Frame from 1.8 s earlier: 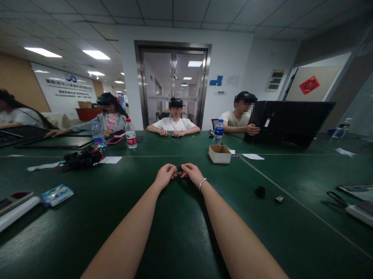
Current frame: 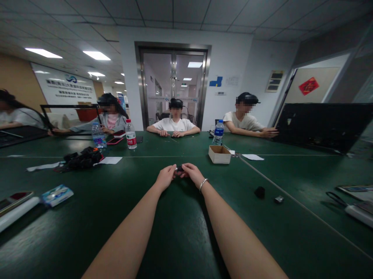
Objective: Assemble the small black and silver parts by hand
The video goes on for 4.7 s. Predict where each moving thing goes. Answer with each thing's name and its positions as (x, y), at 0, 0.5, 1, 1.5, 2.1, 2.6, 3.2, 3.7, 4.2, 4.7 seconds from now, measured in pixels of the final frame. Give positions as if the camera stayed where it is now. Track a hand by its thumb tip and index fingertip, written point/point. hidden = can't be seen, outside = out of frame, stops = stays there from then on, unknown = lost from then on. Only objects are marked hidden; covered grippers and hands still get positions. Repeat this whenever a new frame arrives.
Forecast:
left hand: (176, 166)/(177, 173) (177, 166)/(177, 174) (176, 166)/(177, 173) (176, 165)/(177, 173) (175, 166)/(177, 174) (176, 167)/(177, 173) (175, 165)/(177, 176) (176, 165)/(177, 172) (176, 166)/(177, 173) (177, 164)/(177, 164)

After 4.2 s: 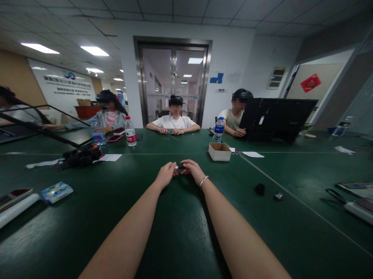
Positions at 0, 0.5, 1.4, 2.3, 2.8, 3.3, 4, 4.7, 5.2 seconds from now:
small black plastic part: (181, 167) (180, 163) hidden (191, 175) (186, 172) (181, 168) (179, 167) (178, 167) (184, 165)
small silver metal part: (177, 167) (175, 159) (167, 166) hidden hidden hidden hidden hidden (175, 163)
left hand: (176, 163)/(177, 170) (176, 161)/(177, 161) (166, 162)/(167, 169) unknown
right hand: (184, 165)/(181, 163) (182, 162)/(181, 162) (222, 175)/(220, 167) (192, 176)/(188, 172) (182, 172)/(180, 159) (178, 171)/(180, 167) (178, 166)/(183, 165) (180, 163)/(185, 163) (183, 168)/(179, 166)

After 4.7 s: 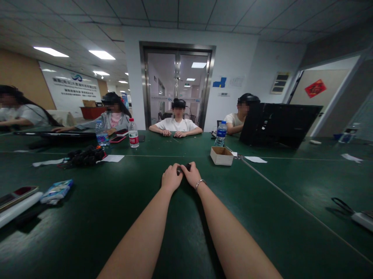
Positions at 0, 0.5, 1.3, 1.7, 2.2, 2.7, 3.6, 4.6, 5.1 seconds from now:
left hand: (181, 171)/(180, 168) (176, 162)/(178, 167) (178, 164)/(179, 164) (179, 166)/(180, 165) (180, 165)/(181, 165) (179, 166)/(180, 165) (180, 165)/(179, 162) (179, 165)/(178, 165) (177, 163)/(175, 163)
right hand: (182, 166)/(186, 166) (184, 172)/(180, 169) (181, 166)/(180, 167) (180, 167)/(178, 165) (181, 166)/(180, 167) stops

